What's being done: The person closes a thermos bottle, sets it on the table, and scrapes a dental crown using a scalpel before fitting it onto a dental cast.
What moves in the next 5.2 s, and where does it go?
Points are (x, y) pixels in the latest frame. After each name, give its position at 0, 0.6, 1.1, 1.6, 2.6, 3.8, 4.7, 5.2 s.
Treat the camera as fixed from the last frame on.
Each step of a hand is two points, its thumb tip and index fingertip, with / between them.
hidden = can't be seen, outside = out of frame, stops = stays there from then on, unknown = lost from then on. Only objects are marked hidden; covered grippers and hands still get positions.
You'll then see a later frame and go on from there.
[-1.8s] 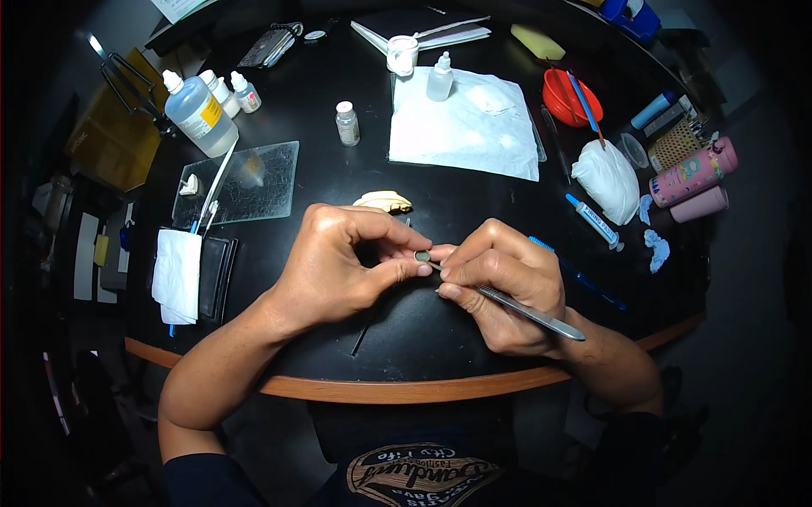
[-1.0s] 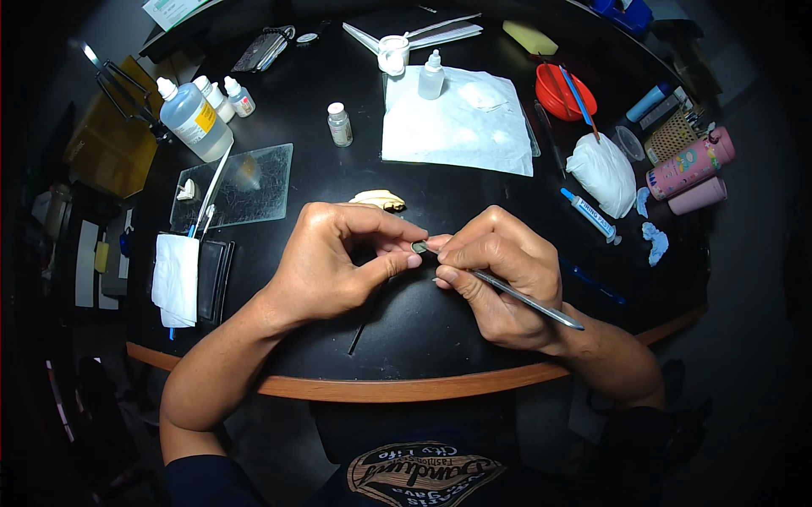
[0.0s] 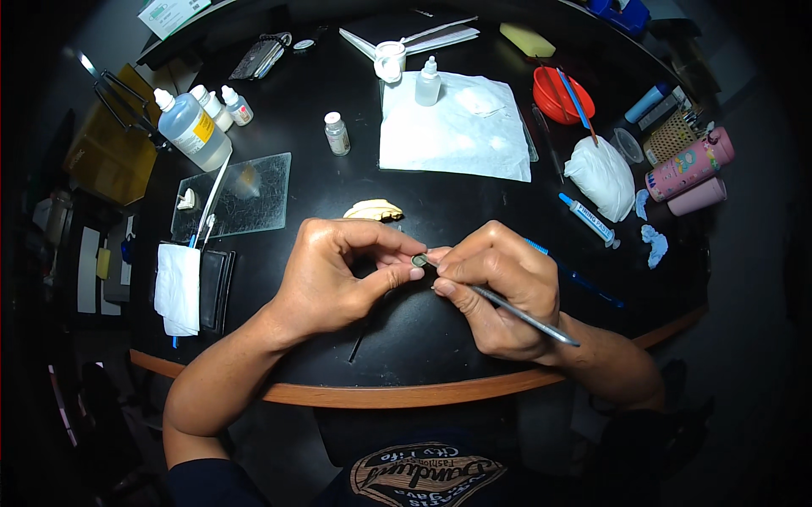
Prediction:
metal scalpel: (505, 304) (506, 303) (509, 299) (515, 290) (511, 307) (498, 312) (496, 319) (497, 322)
right hand: (436, 278)/(445, 276) (436, 279)/(445, 276) (443, 276)/(449, 272) (445, 271)/(454, 262) (450, 275)/(474, 284) (446, 277)/(465, 286) (446, 282)/(461, 288) (445, 285)/(464, 297)

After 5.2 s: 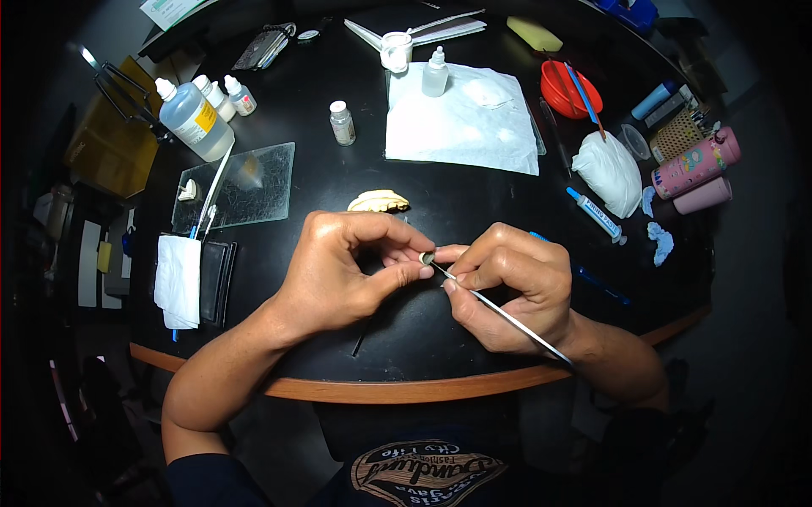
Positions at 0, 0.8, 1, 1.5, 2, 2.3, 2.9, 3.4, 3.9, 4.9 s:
metal scalpel: (504, 314) hidden hidden hidden hidden (531, 271) (512, 294) (503, 300) (509, 298) (498, 302)
small dental crown: (426, 257) hidden hidden hidden hidden hidden (399, 234) (400, 227) (406, 233) (416, 244)
left hand: (427, 266)/(425, 246) (476, 240)/(476, 225) (503, 228)/(502, 213) (502, 217)/(490, 196) (492, 223)/(481, 210) (447, 246)/(449, 238) (418, 237)/(422, 217) (411, 231)/(414, 212) (415, 243)/(417, 220) (414, 251)/(419, 230)
right hand: (451, 276)/(470, 288) (495, 256)/(501, 251) (486, 243)/(492, 234) (492, 227)/(498, 211) (526, 233)/(530, 219) (485, 245)/(499, 246) (461, 258)/(470, 256) (454, 264)/(459, 260) (459, 259)/(466, 255) (452, 266)/(460, 265)

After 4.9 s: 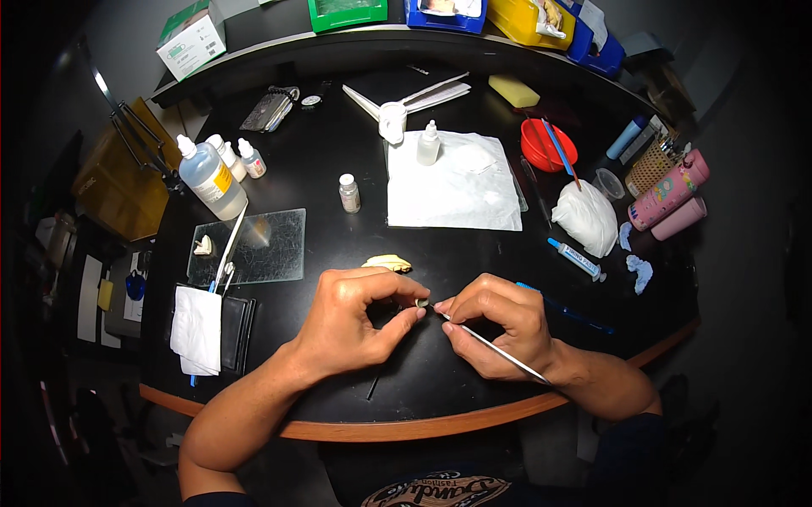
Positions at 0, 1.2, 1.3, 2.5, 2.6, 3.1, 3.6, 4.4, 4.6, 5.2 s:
metal scalpel: (492, 346) (541, 319) (552, 306) hidden hidden (605, 102) (599, 278) (533, 326) (526, 326) (532, 317)
small dental crown: (421, 303) hidden hidden hidden hidden hidden (431, 328) stops
pale pink dental cast: hidden hidden hidden (461, 2) outside (521, 68) (528, 205) (451, 270) (444, 284) (421, 279)
left hand: (417, 308)/(421, 290) (403, 291)/(405, 282) (417, 300)/(415, 292) (446, 325)/(438, 316) (447, 325)/(439, 316) (459, 352)/(444, 343) (405, 451)/(361, 442) (447, 331)/(417, 276) (444, 326)/(432, 246) (424, 307)/(422, 242)
right hand: (451, 319)/(458, 318) (493, 274)/(472, 259) (510, 250)/(482, 240) outside outside (533, 81)/(526, 67) (541, 233)/(535, 207) (466, 291)/(461, 267) (457, 309)/(451, 281) (577, 278)/(485, 255)

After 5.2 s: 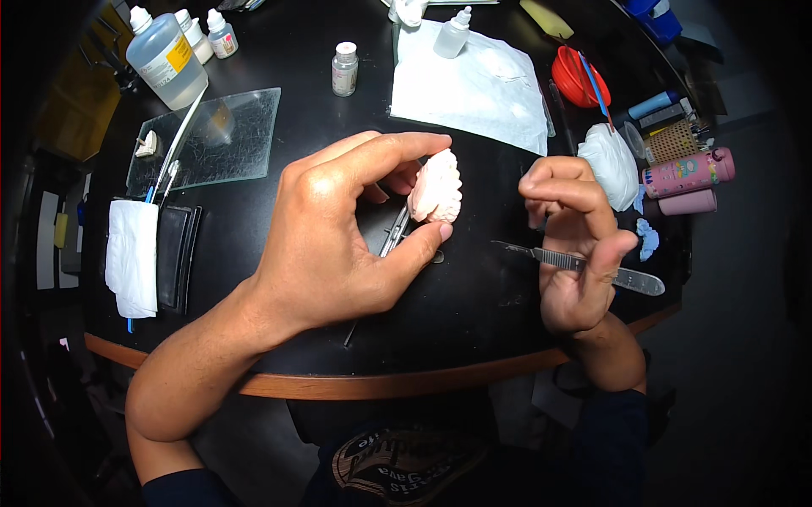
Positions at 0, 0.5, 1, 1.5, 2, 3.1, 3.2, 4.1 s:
metal scalpel: (581, 265) (561, 248) (542, 233) (541, 246) (539, 269) (545, 283) (548, 280) (535, 260)
pale pink dental cast: (436, 189) (435, 187) (443, 194) (437, 193) (435, 198) (444, 206) (446, 203) (450, 232)
left hand: (434, 227)/(446, 139) (428, 223)/(448, 146) (443, 233)/(438, 148) (448, 222)/(444, 157) (448, 230)/(441, 171) (451, 241)/(459, 170) (454, 243)/(461, 158) (455, 257)/(451, 205)
right hand: (646, 233)/(527, 173) (648, 244)/(503, 202) (495, 206)/(503, 182) (492, 217)/(506, 196) (486, 244)/(504, 222) (498, 255)/(508, 244) (501, 251)/(513, 235) (473, 238)/(481, 223)

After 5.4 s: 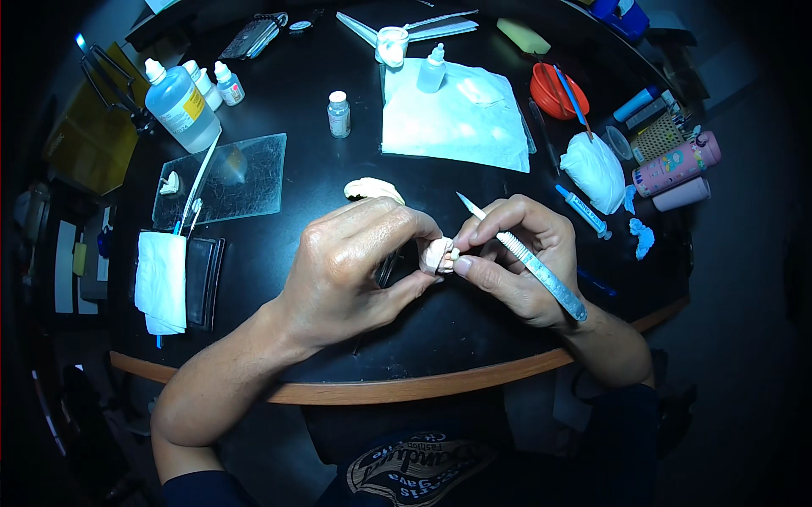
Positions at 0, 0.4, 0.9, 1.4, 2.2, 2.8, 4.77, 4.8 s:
metal scalpel: (524, 256) (523, 255) (522, 256) (523, 257) (519, 261) (521, 256) (507, 260) (506, 260)
pale pink dental cast: (439, 256) (439, 254) (439, 255) (439, 254) (436, 248) (440, 260) (434, 238) (434, 238)
right hand: (460, 264)/(470, 238) (460, 258)/(468, 234) (458, 261)/(466, 237) (458, 258)/(463, 241) (458, 261)/(454, 241) (459, 261)/(458, 249) (457, 249)/(452, 218) (457, 249)/(451, 219)

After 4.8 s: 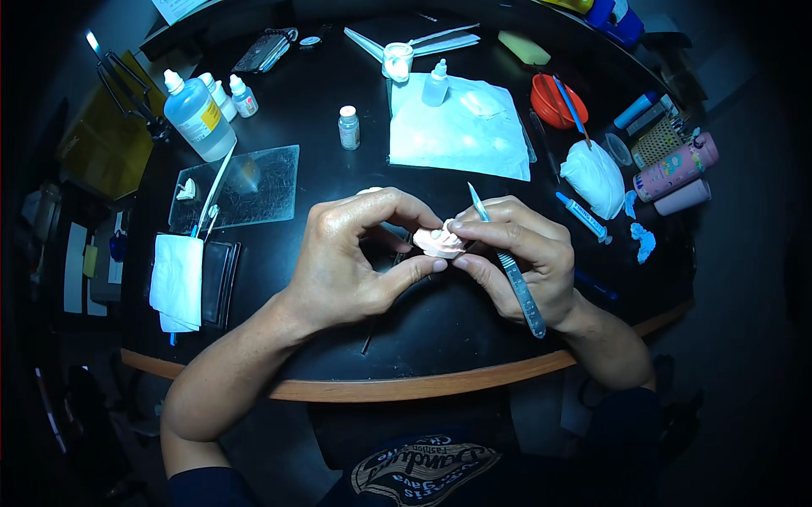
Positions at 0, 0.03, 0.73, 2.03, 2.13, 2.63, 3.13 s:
metal scalpel: (507, 262) (507, 263) (505, 261) (526, 271) (527, 279) (520, 286) (511, 262)
pale pink dental cast: (439, 242) (438, 243) (439, 247) (458, 239) (456, 247) (452, 254) (455, 230)
right hand: (461, 253)/(455, 224) (460, 253)/(454, 224) (461, 259)/(450, 222) (471, 263)/(485, 236) (472, 273)/(484, 255) (464, 279)/(473, 263) (465, 262)/(473, 227)

